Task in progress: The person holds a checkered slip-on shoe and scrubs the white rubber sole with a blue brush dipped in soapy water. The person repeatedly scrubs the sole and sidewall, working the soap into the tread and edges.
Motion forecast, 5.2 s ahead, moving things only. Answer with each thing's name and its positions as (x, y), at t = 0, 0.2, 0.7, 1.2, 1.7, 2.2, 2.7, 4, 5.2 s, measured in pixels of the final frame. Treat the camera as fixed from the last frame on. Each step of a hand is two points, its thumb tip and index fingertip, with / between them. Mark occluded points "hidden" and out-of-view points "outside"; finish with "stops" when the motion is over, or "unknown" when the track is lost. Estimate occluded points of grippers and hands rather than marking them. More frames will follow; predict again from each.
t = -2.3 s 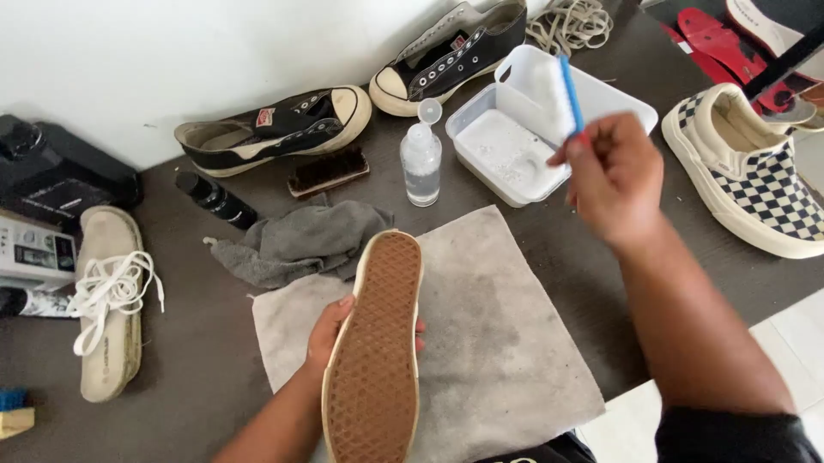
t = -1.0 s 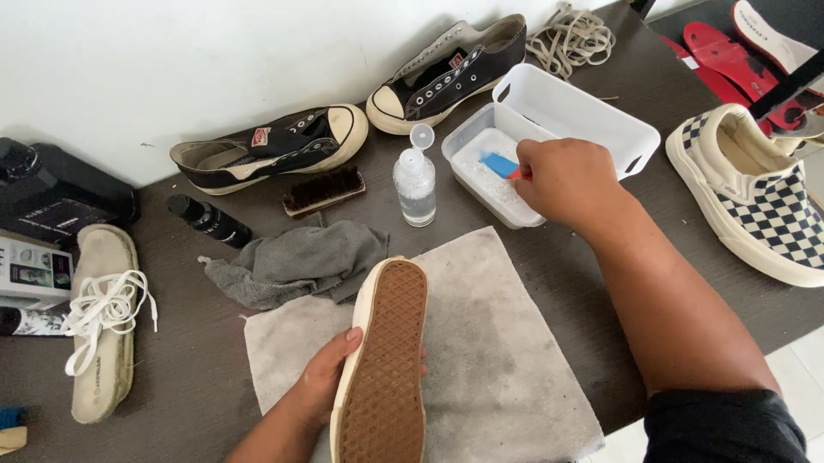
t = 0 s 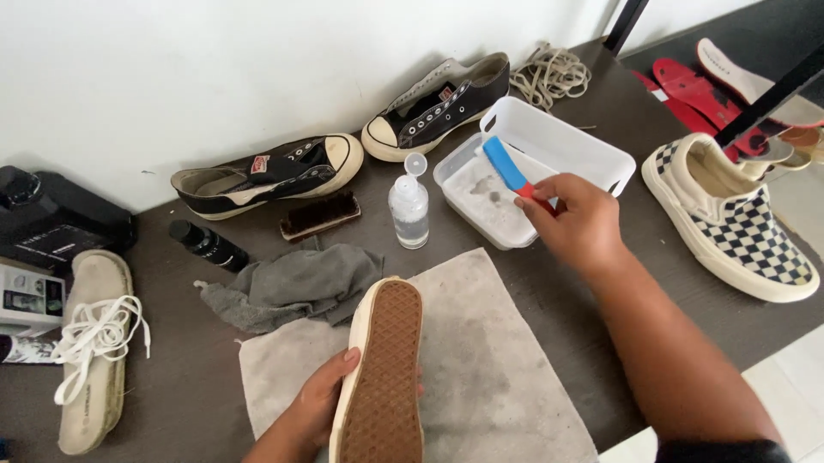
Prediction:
checkered slip-on shoe with brown sole: (380, 381) (381, 379) (389, 379) (399, 384) stops
left hand: (357, 351)/(409, 353) (358, 352)/(408, 351) (366, 361)/(403, 349) (379, 375)/(402, 347) stops
right hand: (522, 201)/(538, 198) (526, 205)/(546, 210) (528, 210)/(549, 207) (528, 209)/(547, 204) (529, 210)/(547, 203) (529, 209)/(547, 201) (531, 208)/(547, 201) (533, 212)/(539, 182) (533, 209)/(534, 177)

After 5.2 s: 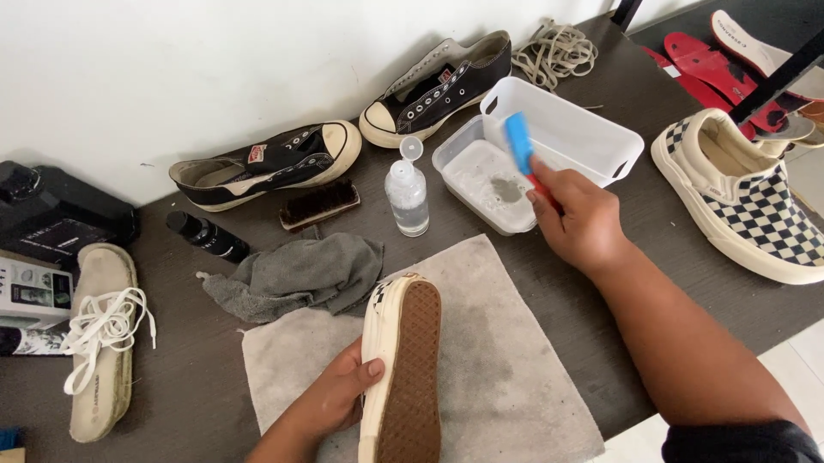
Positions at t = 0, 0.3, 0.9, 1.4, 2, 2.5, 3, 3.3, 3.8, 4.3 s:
checkered slip-on shoe with brown sole: (402, 377) (401, 377) (401, 378) (402, 379) (386, 421) (396, 423) (394, 415) stops
blue scrub brush with red handle: (525, 161) (531, 160) (519, 166) (517, 167) (457, 304) (425, 342) (431, 356) (429, 373) (442, 319) (429, 381)
left hand: (381, 364)/(405, 334) (381, 364)/(406, 336) (382, 364)/(406, 336) (382, 365)/(404, 335) (366, 352)/(422, 364) (380, 371)/(398, 345) (379, 371)/(413, 367) (381, 374)/(410, 368) (381, 368)/(418, 364) (380, 370)/(412, 361)
right hand: (537, 193)/(537, 159) (535, 193)/(561, 146) (533, 193)/(529, 165) (535, 192)/(531, 164) (471, 305)/(464, 287) (413, 295)/(433, 306) (431, 302)/(444, 318) (425, 322)/(444, 331) (438, 275)/(463, 281) (410, 337)/(444, 336)

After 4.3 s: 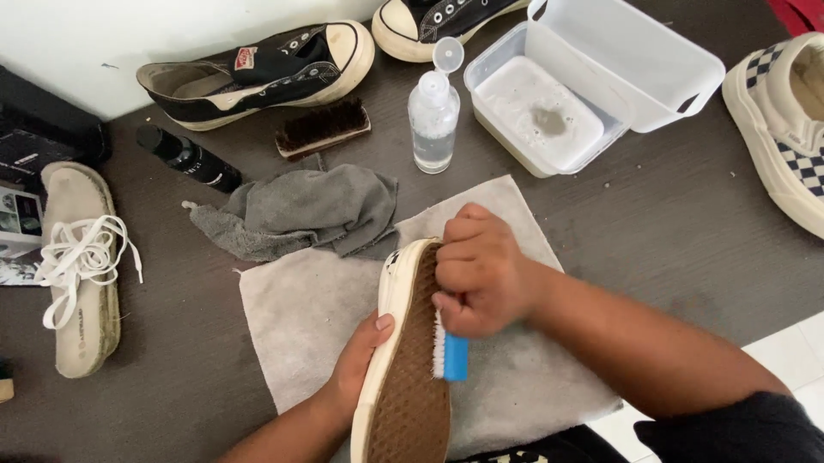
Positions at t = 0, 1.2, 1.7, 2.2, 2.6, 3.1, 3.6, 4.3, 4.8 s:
blue scrub brush with red handle: (453, 337) (466, 262) (450, 318) (464, 257) (465, 253) (455, 327) (468, 260) (462, 275) (454, 321)
right hand: (434, 288)/(472, 289) (458, 218)/(483, 223) (440, 262)/(467, 266) (463, 211)/(484, 218) (465, 210)/(485, 213) (449, 270)/(470, 278) (471, 210)/(496, 218) (465, 213)/(482, 232) (449, 255)/(465, 273)

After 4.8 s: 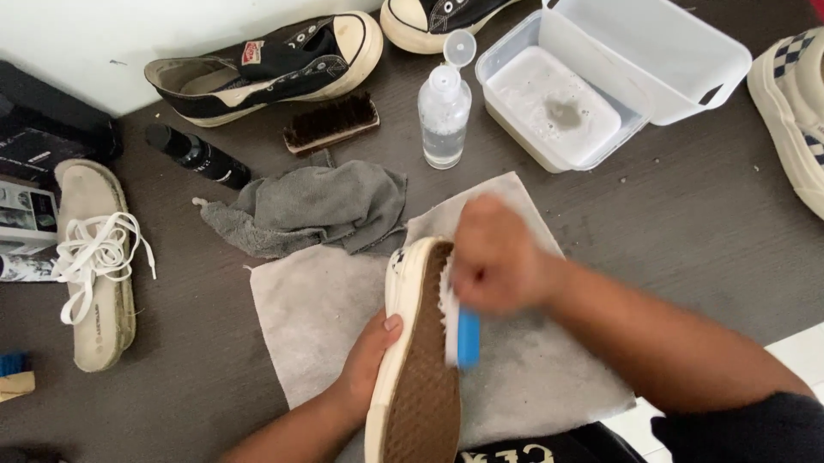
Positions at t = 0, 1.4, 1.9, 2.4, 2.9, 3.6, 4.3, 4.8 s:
blue scrub brush with red handle: (466, 322) (473, 297) (465, 362) (475, 298) (467, 377) (468, 345) (471, 311) (468, 299)
left hand: (401, 320)/(435, 301) (403, 319)/(435, 300) (402, 321)/(436, 307) (402, 322)/(437, 309) (400, 322)/(432, 308) (409, 323)/(436, 311) (415, 323)/(444, 322) (416, 325)/(440, 307)
right hand: (461, 255)/(477, 273) (473, 235)/(490, 254) (465, 292)/(475, 314) (485, 229)/(499, 251) (454, 315)/(468, 334) (458, 283)/(484, 293) (466, 245)/(486, 262) (464, 232)/(479, 257)

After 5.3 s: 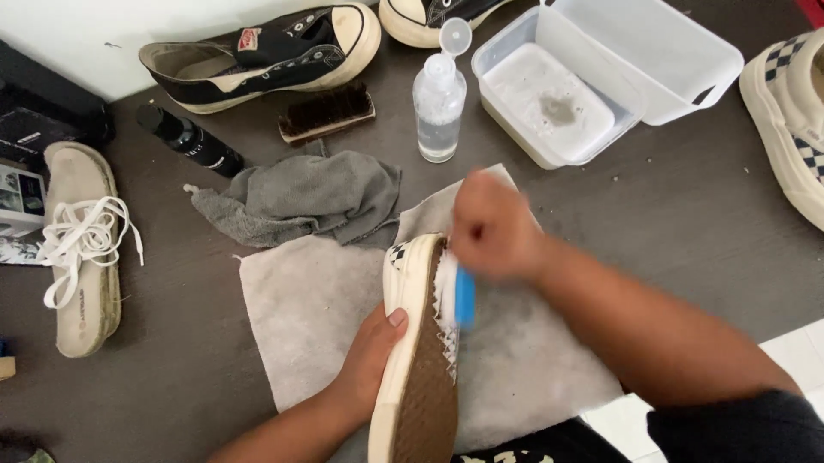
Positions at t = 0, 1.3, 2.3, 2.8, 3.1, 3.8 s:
blue scrub brush with red handle: (461, 282) (462, 294) (467, 270) (454, 315) (457, 309) (455, 328)
right hand: (470, 213)/(484, 235) (453, 223)/(479, 246) (476, 200)/(485, 225) (441, 234)/(463, 257) (450, 225)/(468, 250) (430, 245)/(458, 268)

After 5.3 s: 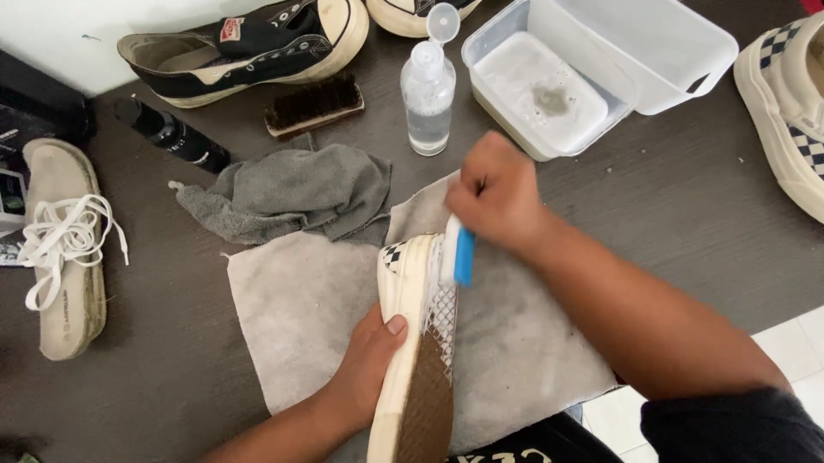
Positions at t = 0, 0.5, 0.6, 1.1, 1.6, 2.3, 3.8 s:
blue scrub brush with red handle: (461, 244) (449, 319) (456, 292) (452, 297) (454, 292) (450, 292) (445, 393)
left hand: (403, 317)/(430, 295) (393, 317)/(416, 291) (391, 316)/(418, 292) (390, 316)/(416, 293) (387, 316)/(411, 285) (381, 313)/(411, 289) (379, 313)/(408, 284)
right hand: (457, 178)/(477, 197) (423, 251)/(456, 267) (445, 215)/(473, 238) (438, 221)/(461, 247) (445, 221)/(469, 242) (439, 227)/(467, 243) (415, 347)/(453, 337)

